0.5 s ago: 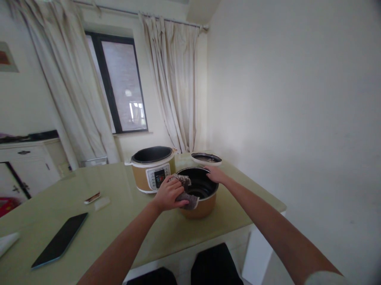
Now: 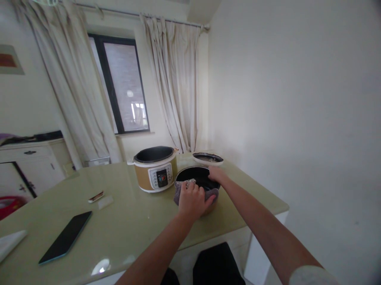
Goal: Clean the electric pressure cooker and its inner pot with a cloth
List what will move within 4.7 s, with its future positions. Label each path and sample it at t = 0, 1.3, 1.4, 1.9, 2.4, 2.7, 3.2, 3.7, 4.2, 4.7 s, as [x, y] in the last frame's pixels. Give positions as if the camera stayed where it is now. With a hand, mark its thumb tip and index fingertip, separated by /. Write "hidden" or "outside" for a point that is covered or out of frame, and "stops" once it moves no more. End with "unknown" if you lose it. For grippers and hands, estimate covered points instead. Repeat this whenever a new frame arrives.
gray patterned cloth: [198, 189] [190, 194] [186, 190] [184, 184] [182, 181] [185, 184] [187, 188] [178, 187] [185, 196] [192, 205]
left hand: [213, 195]/[201, 195] [193, 203]/[187, 194] [188, 201]/[184, 190] [187, 188]/[184, 194] [183, 182]/[182, 184] [195, 194]/[191, 187] [188, 205]/[190, 197] [187, 194]/[170, 179] [196, 209]/[180, 197] [202, 218]/[184, 199]

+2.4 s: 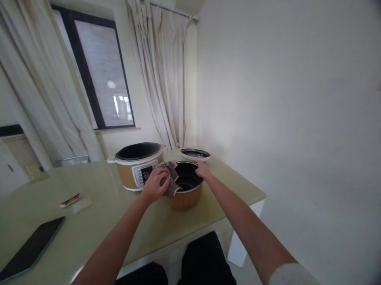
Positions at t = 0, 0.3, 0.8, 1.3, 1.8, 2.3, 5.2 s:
gray patterned cloth: [169, 177] [171, 180] [174, 183] [165, 183] [172, 192] [179, 200] hidden
copper-colored inner pot with black lining: [184, 186] [184, 183] [185, 181] [185, 181] [184, 181] [185, 181] [191, 179]
left hand: [169, 178]/[169, 180] [181, 189]/[178, 183] [175, 201]/[176, 192] [174, 190]/[157, 176] [183, 203]/[167, 193] [188, 212]/[171, 195] unknown
right hand: [197, 170]/[194, 167] [197, 170]/[195, 166] [197, 170]/[197, 167] [198, 170]/[199, 168] [199, 170]/[200, 167] [197, 169]/[197, 162] [158, 187]/[172, 187]

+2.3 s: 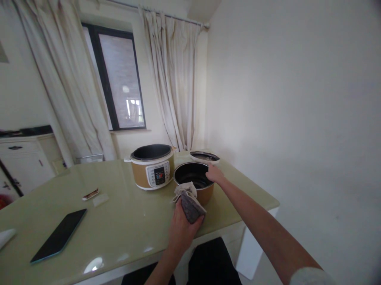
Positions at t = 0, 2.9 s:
right hand: [207, 172]/[207, 165] [171, 187]/[183, 188]

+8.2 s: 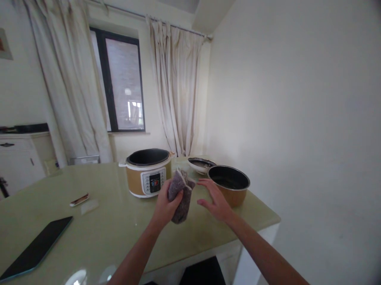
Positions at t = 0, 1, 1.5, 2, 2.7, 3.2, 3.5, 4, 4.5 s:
gray patterned cloth: [180, 195] [193, 194] [206, 193] [186, 158] [161, 176] [161, 175] [149, 180] [163, 174] [159, 176]
gold and white pressure cooker body: [149, 173] [151, 174] [155, 178] [151, 183] [152, 194] stops
left hand: [181, 190]/[179, 180] [164, 171]/[153, 178] [169, 189]/[160, 193] [164, 188]/[162, 185] [158, 183]/[158, 187] [152, 173]/[151, 161] [139, 167]/[143, 158] [156, 172]/[158, 160] [148, 166]/[153, 161]
right hand: [198, 199]/[198, 184] [199, 189]/[196, 191] [209, 191]/[207, 189] [181, 170]/[184, 159] [162, 181]/[168, 179] [159, 179]/[165, 176] [139, 171]/[142, 170] [164, 179]/[168, 172] [150, 181]/[151, 180]

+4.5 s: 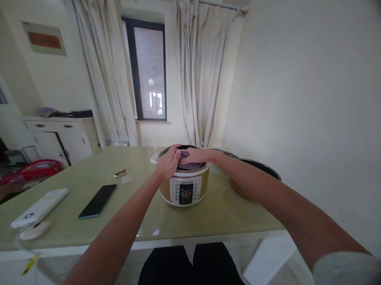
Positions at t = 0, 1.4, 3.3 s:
gray patterned cloth: [187, 161] [188, 158] [180, 158]
left hand: [179, 150]/[181, 147] [185, 156]/[182, 157] [176, 150]/[181, 146]
right hand: [180, 164]/[179, 164] [182, 163]/[185, 160] [173, 155]/[175, 157]

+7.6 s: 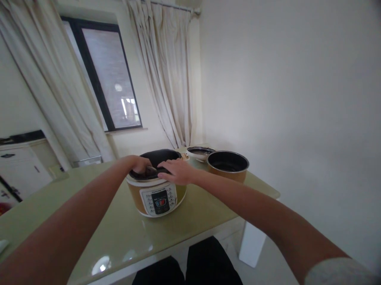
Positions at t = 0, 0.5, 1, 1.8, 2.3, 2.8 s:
left hand: [144, 179]/[150, 178] [157, 174]/[156, 170] [169, 172]/[163, 175] [144, 180]/[148, 177] [168, 172]/[166, 177] [163, 156]/[160, 162]
right hand: [158, 176]/[158, 168] [158, 176]/[166, 175] [158, 175]/[164, 170] [159, 176]/[161, 162] stops

